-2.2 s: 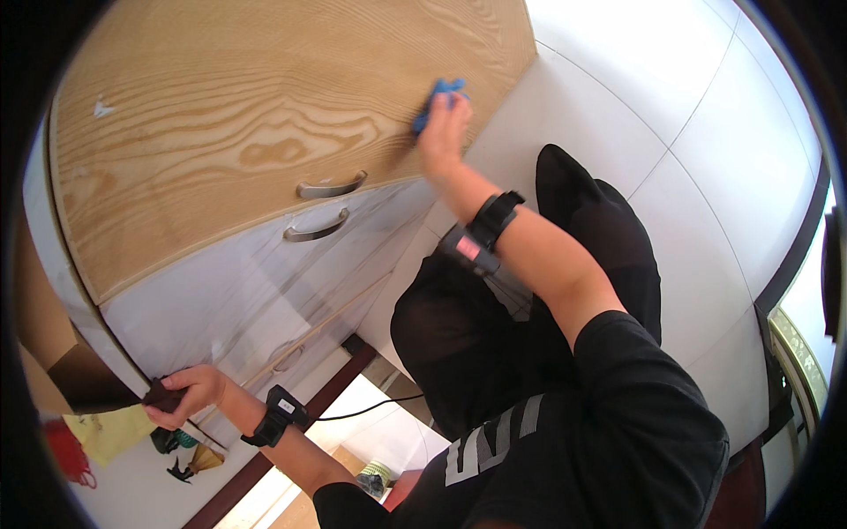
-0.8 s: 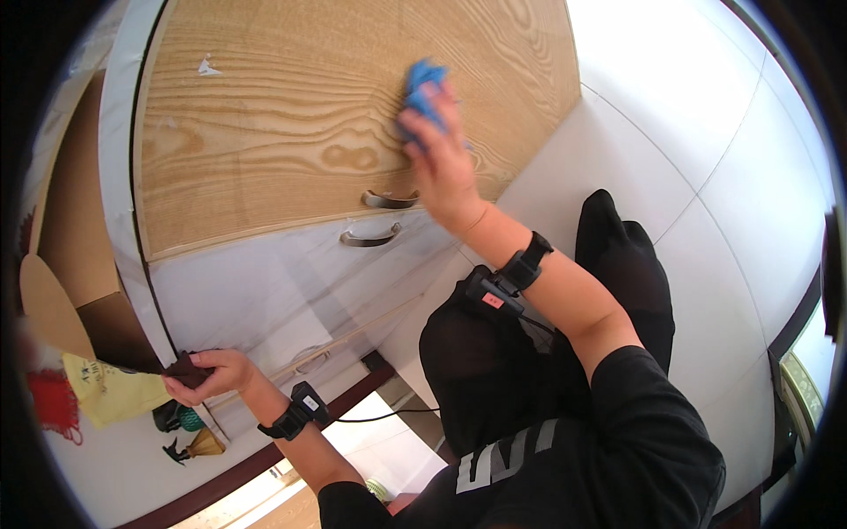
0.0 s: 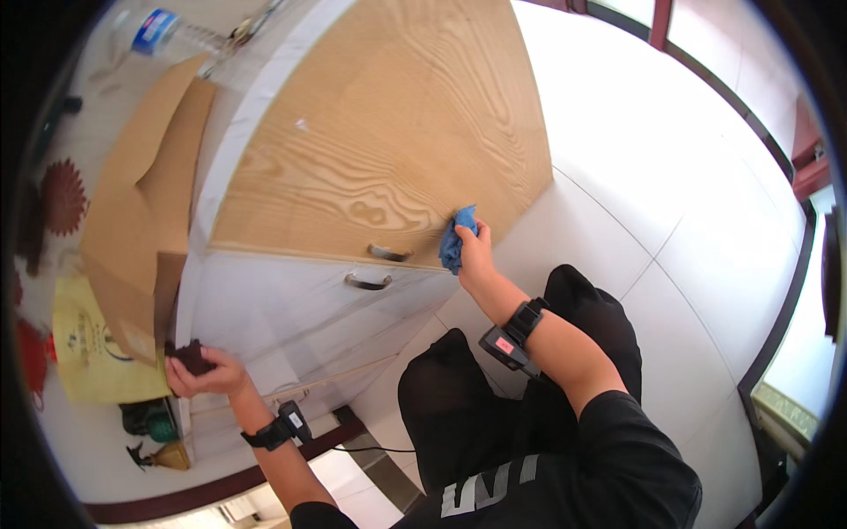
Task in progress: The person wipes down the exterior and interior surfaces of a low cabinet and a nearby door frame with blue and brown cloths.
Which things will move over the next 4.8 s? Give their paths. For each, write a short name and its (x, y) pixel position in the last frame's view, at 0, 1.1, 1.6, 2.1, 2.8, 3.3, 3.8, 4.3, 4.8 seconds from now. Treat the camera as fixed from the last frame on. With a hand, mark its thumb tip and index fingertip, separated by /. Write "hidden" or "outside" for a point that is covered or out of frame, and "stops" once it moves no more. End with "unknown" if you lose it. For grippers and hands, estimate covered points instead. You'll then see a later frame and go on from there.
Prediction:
blue cloth: (457, 238) (506, 294) (628, 327) (736, 291) hidden hidden hidden hidden (759, 222)
brown cloth: (192, 357) (251, 387) (571, 350) (629, 327) (438, 210) outside hidden hidden outside
wood-grain cabinet door: (404, 152) (482, 161) (594, 163) (580, 211) (677, 110) (713, 81) (693, 59) (689, 70) (676, 115)
left hand: (199, 346)/(174, 359) (278, 398)/(235, 396) (587, 366)/(565, 344) (622, 347)/(638, 319) (444, 220)/(406, 192) outside unknown
right hand: (459, 224)/(465, 220) (502, 300)/(502, 286) (611, 315)/(615, 290) (749, 346)/(762, 287) unknown

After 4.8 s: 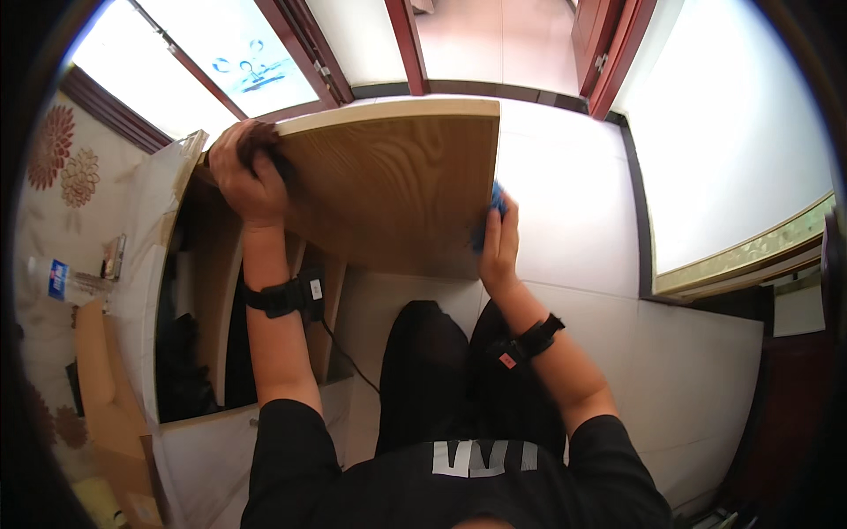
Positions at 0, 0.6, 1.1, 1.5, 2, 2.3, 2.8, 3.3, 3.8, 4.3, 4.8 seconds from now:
blue cloth: (492, 212) (491, 142) (505, 177) (427, 99) (500, 119) (499, 197) (475, 108) (510, 93) (489, 124) (508, 141) (506, 193)
left hand: (264, 142)/(259, 120) (249, 153)/(246, 130) (263, 150)/(252, 127) (261, 153)/(252, 129) (266, 155)/(251, 130) (268, 155)/(254, 131) (262, 158)/(247, 137) (270, 152)/(256, 129) (265, 157)/(249, 133) (261, 162)/(250, 138) (258, 162)/(248, 139)
right hand: (494, 211)/(494, 189) (492, 172)/(506, 129) (509, 174)/(503, 167) (432, 124)/(438, 99) (515, 133)/(508, 113) (508, 192)/(513, 167) (487, 116)/(488, 103) (521, 103)/(534, 65) (499, 104)/(475, 98) (521, 128)/(490, 108) (512, 183)/(512, 157)

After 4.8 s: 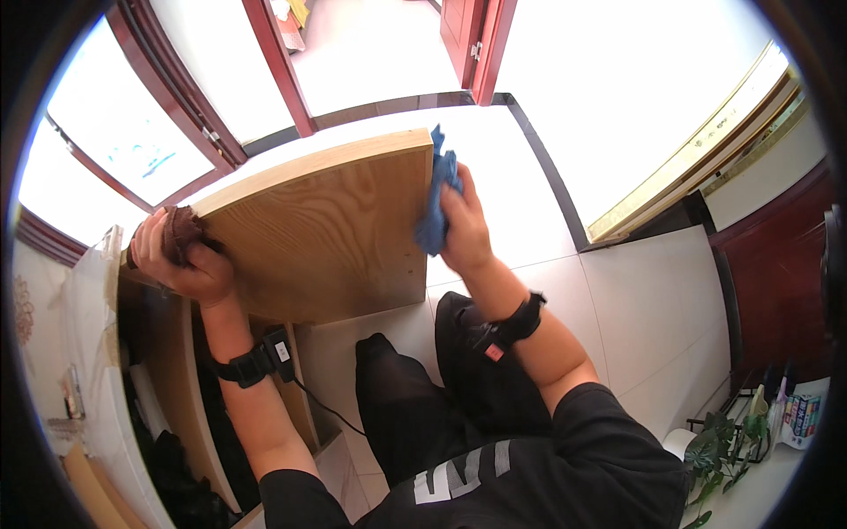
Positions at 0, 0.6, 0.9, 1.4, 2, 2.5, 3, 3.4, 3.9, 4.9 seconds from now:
blue cloth: (437, 198) (439, 150) (425, 143) (410, 160) (422, 178) (423, 172) (420, 252) (400, 205) (409, 275) (367, 145)
brown cloth: (180, 233) (179, 228) (182, 229) (180, 238) (177, 238) (180, 237) (170, 239) (163, 239) (150, 242) (164, 232)
wood-grain cabinet door: (324, 238) (327, 231) (326, 232) (325, 248) (326, 250) (334, 243) (325, 240) (311, 235) (284, 242) (292, 246)
left hand: (184, 239)/(168, 216) (189, 236)/(169, 215) (189, 234)/(168, 212) (187, 241)/(169, 219) (180, 239)/(171, 218) (189, 239)/(169, 219) (176, 242)/(159, 223) (168, 242)/(153, 225) (148, 241)/(140, 225) (191, 228)/(152, 220)
right hand: (440, 186)/(433, 162) (422, 105)/(396, 138) (383, 126)/(381, 135) (367, 153)/(370, 151) (405, 143)/(378, 158) (373, 154)/(369, 155) (426, 241)/(417, 226) (394, 207)/(402, 163) (405, 278)/(417, 260) (389, 96)/(363, 82)

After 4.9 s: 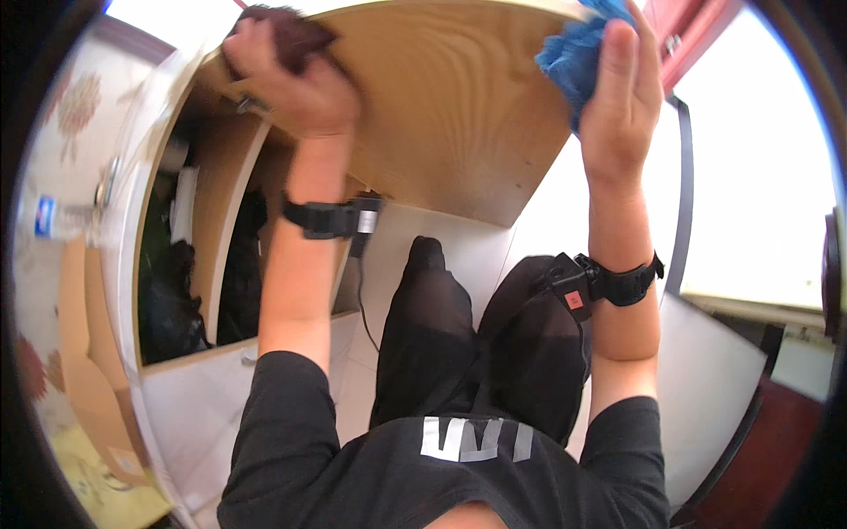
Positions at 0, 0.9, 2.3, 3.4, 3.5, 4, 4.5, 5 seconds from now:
blue cloth: (580, 60) (638, 71) (613, 74) (629, 89) (628, 90) (623, 84) (634, 81) (633, 87)
brown cloth: (285, 40) (514, 135) (249, 134) (251, 74) (245, 75) (266, 97) (241, 84) (255, 70)
wood-grain cabinet door: (443, 112) (406, 121) (390, 110) (404, 102) (406, 101) (403, 96) (414, 97) (424, 91)
left hand: (322, 46)/(275, 23) (529, 177)/(529, 138) (273, 143)/(255, 118) (279, 79)/(227, 70) (268, 77)/(220, 69) (284, 98)/(243, 90) (276, 85)/(232, 75) (317, 69)/(253, 53)
right hand: (636, 31)/outside (673, 62)/(658, 45) (646, 74)/(619, 37) (663, 88)/(636, 50) (661, 87)/(636, 52) (662, 88)/(630, 47) (676, 92)/(641, 51) (679, 92)/(644, 53)

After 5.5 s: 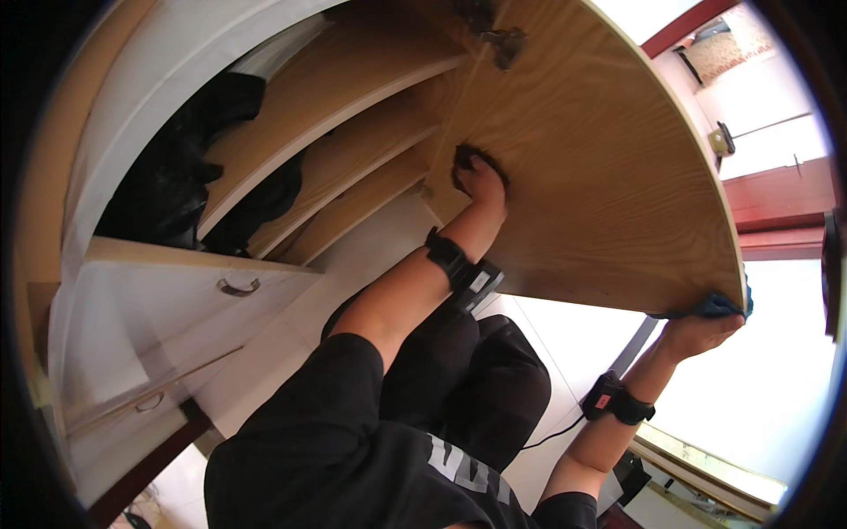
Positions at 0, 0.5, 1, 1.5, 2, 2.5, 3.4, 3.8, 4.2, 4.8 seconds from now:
blue cloth: (717, 304) (713, 304) (704, 318) (704, 322) (695, 310) (716, 292) (745, 321) (735, 323) (687, 350) (445, 528)
brown cloth: (474, 167) (383, 137) (412, 120) (331, 228) (455, 189) (734, 188) (714, 131) (697, 105) (692, 118) outside
wood-grain cabinet door: (582, 179) (572, 197) (569, 209) (573, 213) (548, 181) (526, 136) (519, 225) (537, 238) (546, 250) (382, 199)
left hand: (481, 160)/(467, 157) (391, 166)/(401, 137) (416, 148)/(428, 127) (330, 246)/(331, 223) (442, 193)/(444, 172) (732, 191)/(752, 178) (726, 152)/(709, 116) (729, 165)/(718, 132) (725, 183)/(729, 155) outside
right hand: (743, 328)/(735, 289) (736, 322)/(731, 287) (735, 329)/(729, 296) (733, 322)/(729, 299) (718, 311)/(716, 290) (727, 291)/(725, 283) (757, 343)/(749, 310) (747, 338)/(734, 319) (705, 354)/(691, 334) (460, 513)/(455, 483)

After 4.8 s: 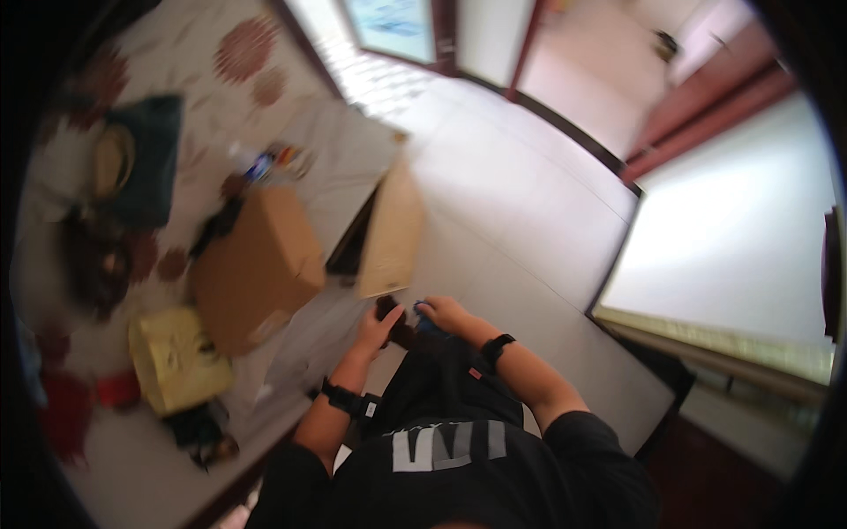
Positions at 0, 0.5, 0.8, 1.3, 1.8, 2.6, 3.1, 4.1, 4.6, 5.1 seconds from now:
blue cloth: (426, 320) (600, 364) (580, 428) (623, 421) (623, 314) (627, 327) (773, 424) (783, 401) hidden (719, 375)
brown cloth: (393, 320) (368, 294) (362, 286) (383, 280) (316, 221) (356, 139) (409, 164) (535, 119) (544, 113) (540, 127)
wood-grain cabinet door: (392, 231) (386, 215) (387, 211) (387, 220) (387, 220) (387, 220) (387, 220) hidden hidden hidden
left hand: (396, 305)/(397, 307) (377, 286)/(363, 272) (369, 280)/(350, 266) (376, 266)/(379, 268) (331, 232)/(317, 218) (367, 142)/(357, 134) (405, 144)/(396, 144) (539, 107)/(540, 111) (548, 98)/(549, 105) (544, 111)/(545, 117)
right hand: (422, 306)/(427, 307) (619, 371)/(613, 363) (611, 436)/(610, 428) (631, 427)/(627, 417) (634, 312)/(624, 309) (638, 325)/(640, 327) (781, 427)/(773, 443) (786, 385)/(784, 413) unknown

